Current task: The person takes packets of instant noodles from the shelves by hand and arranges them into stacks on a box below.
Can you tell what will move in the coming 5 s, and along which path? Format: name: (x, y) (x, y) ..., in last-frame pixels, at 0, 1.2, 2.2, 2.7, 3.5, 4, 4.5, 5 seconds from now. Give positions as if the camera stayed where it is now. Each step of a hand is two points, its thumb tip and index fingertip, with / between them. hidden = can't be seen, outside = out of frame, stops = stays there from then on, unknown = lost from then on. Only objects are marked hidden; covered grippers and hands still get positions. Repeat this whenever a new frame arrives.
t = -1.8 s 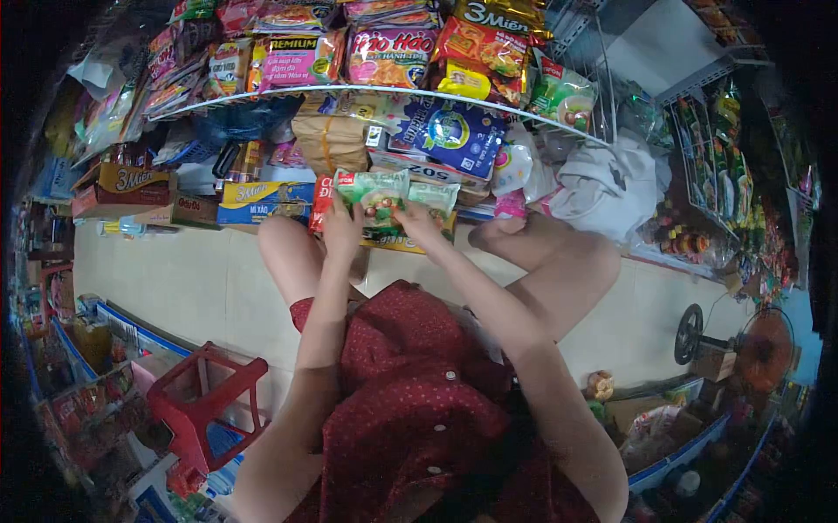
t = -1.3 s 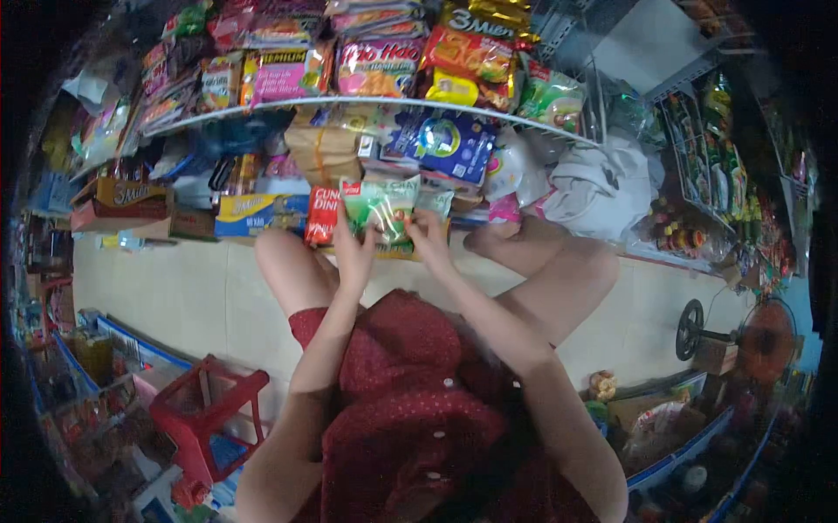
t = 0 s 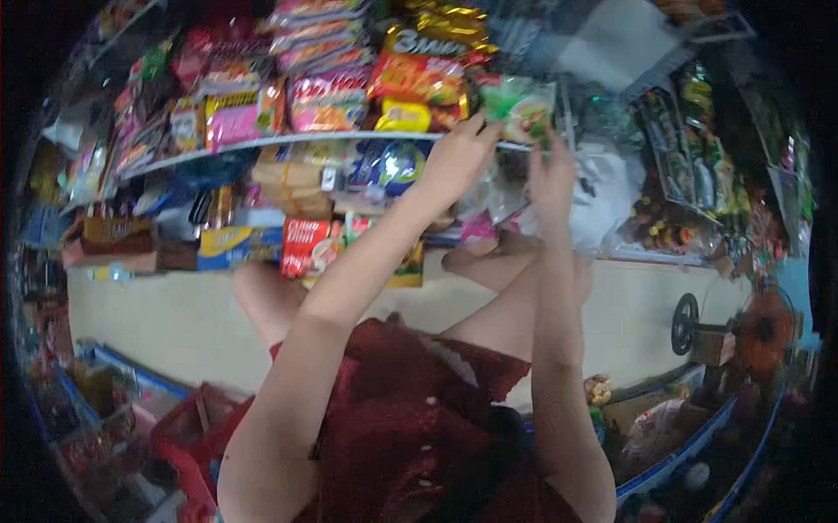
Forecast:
green noodle packet: (367, 233) (384, 240) (536, 83) (528, 78) stops
red Cung Dinh noodle packet: (310, 247) (310, 247) (310, 247) (310, 247) (336, 250) (421, 202) outside (527, 24)
left hand: (491, 146)/(498, 122) (380, 262)/(351, 243) (517, 100)/(511, 72) (444, 188)/(461, 160) (323, 256)/(311, 244) (386, 237)/(370, 207) outside (496, 12)/outside
right hand: (539, 145)/(546, 125) (406, 253)/(412, 244) (552, 101)/(566, 100) (548, 124)/(569, 98) (350, 257)/(355, 255) (466, 241)/(476, 211) (572, 20)/outside (541, 43)/(563, 27)

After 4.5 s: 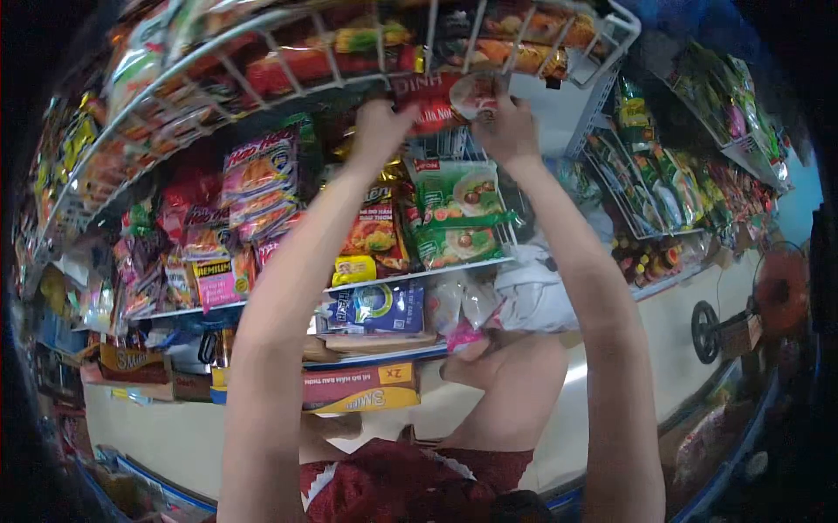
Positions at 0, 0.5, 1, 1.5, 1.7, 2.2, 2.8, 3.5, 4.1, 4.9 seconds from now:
red Cung Dinh noodle packet: (441, 99) (443, 135) (440, 154) stops
pink Hao Hao noodle packet: (259, 161) (259, 161) (259, 161) (259, 161) (251, 169) (251, 171) (346, 365) (376, 384) (319, 423) (319, 423)
pink Hao Hao noodle packet: hidden hidden hidden hidden hidden hidden hidden (282, 171) (281, 168) (334, 379)
left hand: (423, 111)/(400, 110) (411, 134)/(406, 113) (426, 147)/(421, 137) (206, 179)/(193, 167) (207, 190)/(201, 184) (233, 185)/(236, 181) (340, 381)/(337, 369) (358, 387)/(352, 375) (241, 211)/(234, 204) (321, 400)/(312, 387)
right hand: (475, 120)/(501, 70) (460, 150)/(478, 121) (457, 159)/(464, 149) (312, 142)/(320, 145) (265, 168)/(283, 151) (279, 177)/(289, 155) (381, 382)/(385, 355) (399, 378)/(400, 356) (268, 212)/(287, 181) (352, 401)/(349, 389)

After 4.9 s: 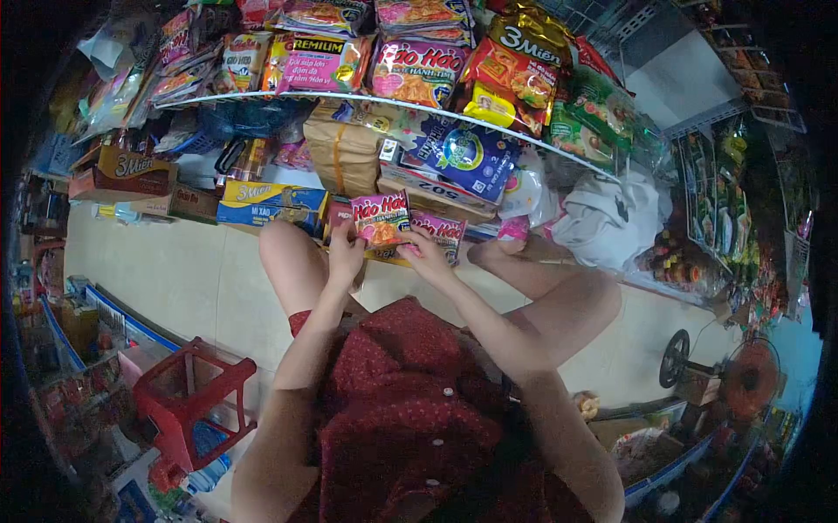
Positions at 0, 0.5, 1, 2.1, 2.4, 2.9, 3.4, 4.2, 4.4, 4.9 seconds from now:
pink Hao Hao noodle packet: (381, 220) (380, 223) (379, 225) (369, 239) stops
pink Hao Hao noodle packet: hidden (423, 9) (423, 9) outside (400, 167) (399, 229) (414, 232) stops
pink Hao Hao noodle packet: hidden hidden hidden hidden (428, 20) (428, 20) (428, 20) (437, 8) (424, 1) (437, 160)
left hand: (359, 239)/(354, 221) (357, 240)/(356, 224) (356, 238)/(354, 220) (400, 35)/(376, 16) (377, 203)/(362, 185) (381, 249)/(369, 235) (379, 232)/(369, 219) (420, 19)/(406, 10) (421, 12)/outside (389, 187)/(385, 179)
right hand: (398, 249)/(398, 236) (387, 254)/(390, 238) (391, 260)/(393, 243) (464, 61)/(465, 30) (432, 236)/(420, 220) (419, 261)/(415, 246) (430, 247)/(433, 226) (436, 20)/(437, 19) (437, 21)/(436, 11) (456, 217)/(456, 205)

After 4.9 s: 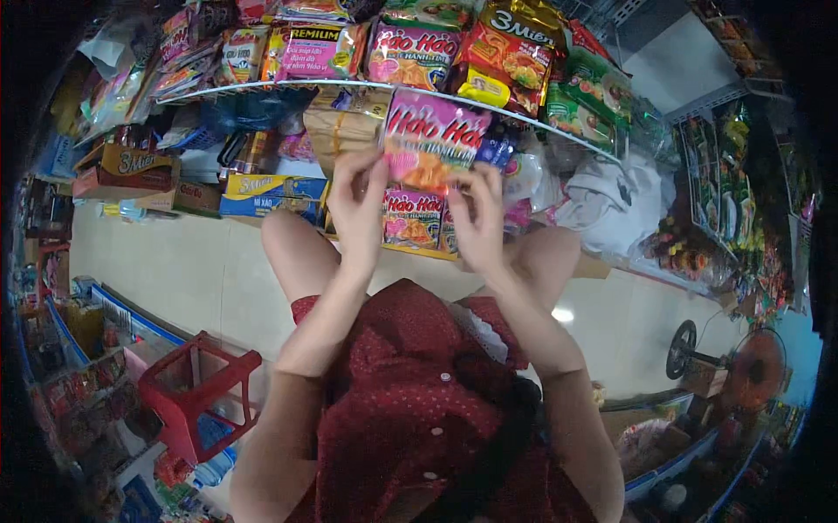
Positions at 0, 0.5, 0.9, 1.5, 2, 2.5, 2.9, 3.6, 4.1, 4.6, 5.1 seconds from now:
pink Hao Hao noodle packet: (433, 141) (417, 209) (412, 219) hidden hidden hidden hidden hidden hidden hidden hidden
pink Hao Hao noodle packet: (412, 56) (412, 56) (412, 56) (412, 51) (404, 34) (348, 190) (354, 205) stops
pink Hao Hao noodle packet: outside outside outside outside outside outside outside outside outside (403, 146) (412, 210)
left hand: (384, 165)/(380, 157) (387, 223)/(385, 220) (378, 205)/(374, 192) (405, 69)/(374, 50) (383, 79)/(354, 45) (338, 202)/(319, 183) (339, 216)/(329, 203) (300, 138)/(270, 124) outside (379, 183)/(372, 173) (386, 218)/(385, 213)
right hand: (452, 194)/(452, 182) (435, 235)/(434, 226) (440, 209)/(438, 199) (418, 91)/(426, 73) (425, 92)/(426, 58) (377, 233)/(367, 202) (350, 232)/(356, 212) (380, 104)/(374, 92) (334, 10)/outside (457, 194)/(452, 162) (442, 240)/(442, 220)

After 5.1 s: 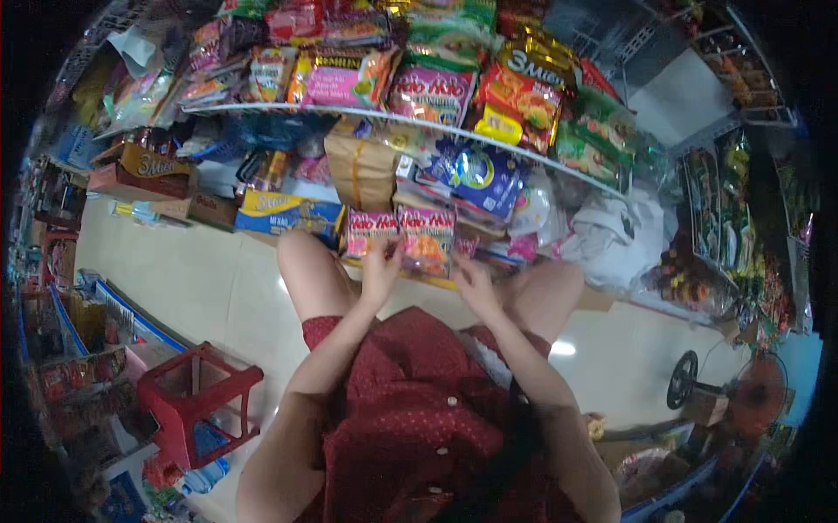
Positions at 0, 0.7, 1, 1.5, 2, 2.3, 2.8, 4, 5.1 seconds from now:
pink and gold Premium noodle packet: hidden (341, 76) (345, 71) (422, 191) (429, 229) (419, 232) stops
pink Hao Hao noodle packet: (431, 95) (431, 95) (431, 95) (431, 95) (431, 95) (431, 95) (437, 91) (355, 224) (363, 225)
left hand: (400, 246)/(399, 241) (323, 93)/(302, 74) (319, 101)/(313, 88) (390, 214)/(386, 201) (400, 242)/(396, 231) (368, 191)/(362, 177) (410, 86)/(391, 78) (337, 219)/(326, 208) (352, 77)/(330, 71)
right hand: (452, 269)/(453, 251) (361, 105)/(391, 73) (369, 115)/(394, 71) (452, 237)/(463, 202) (453, 258)/(460, 233) (459, 216)/(471, 190) (417, 108)/(451, 91) (347, 237)/(364, 215) (389, 104)/(393, 105)

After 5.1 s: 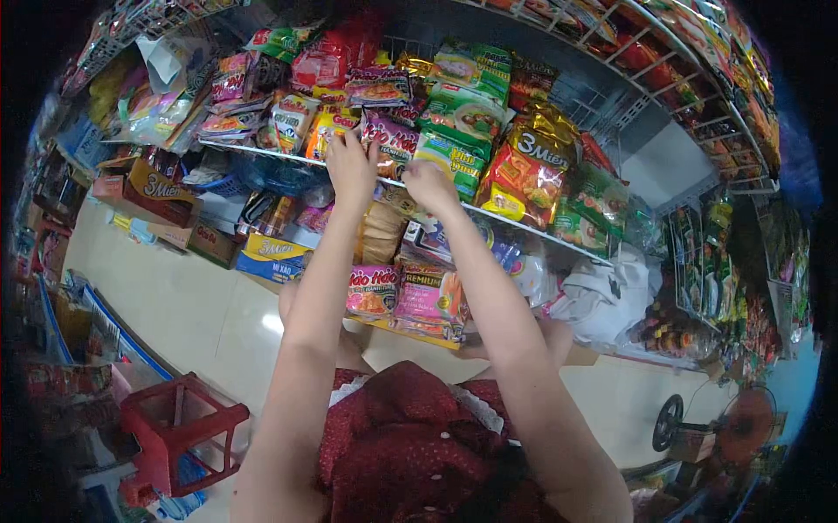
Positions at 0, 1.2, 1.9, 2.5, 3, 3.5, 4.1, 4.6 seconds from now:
pink Hao Hao noodle packet: (388, 144) (352, 283) (369, 288) (369, 288) hidden hidden hidden hidden
pink Hao Hao noodle packet: hidden (379, 143) (377, 140) (381, 134) (409, 256) (365, 283) stops
left hand: (374, 141)/(354, 133) (327, 281)/(319, 282) (353, 148)/(340, 124) (374, 130)/(353, 117) (387, 258)/(381, 249) (350, 283)/(341, 279) (346, 228)/(335, 204) (365, 101)/(350, 93)
right hand: (405, 172)/(408, 172) (355, 310)/(373, 280) (381, 166)/(391, 142) (383, 157)/(389, 154) (445, 267)/(447, 253) (383, 291)/(390, 281) (407, 183)/(407, 170) (383, 111)/(395, 97)

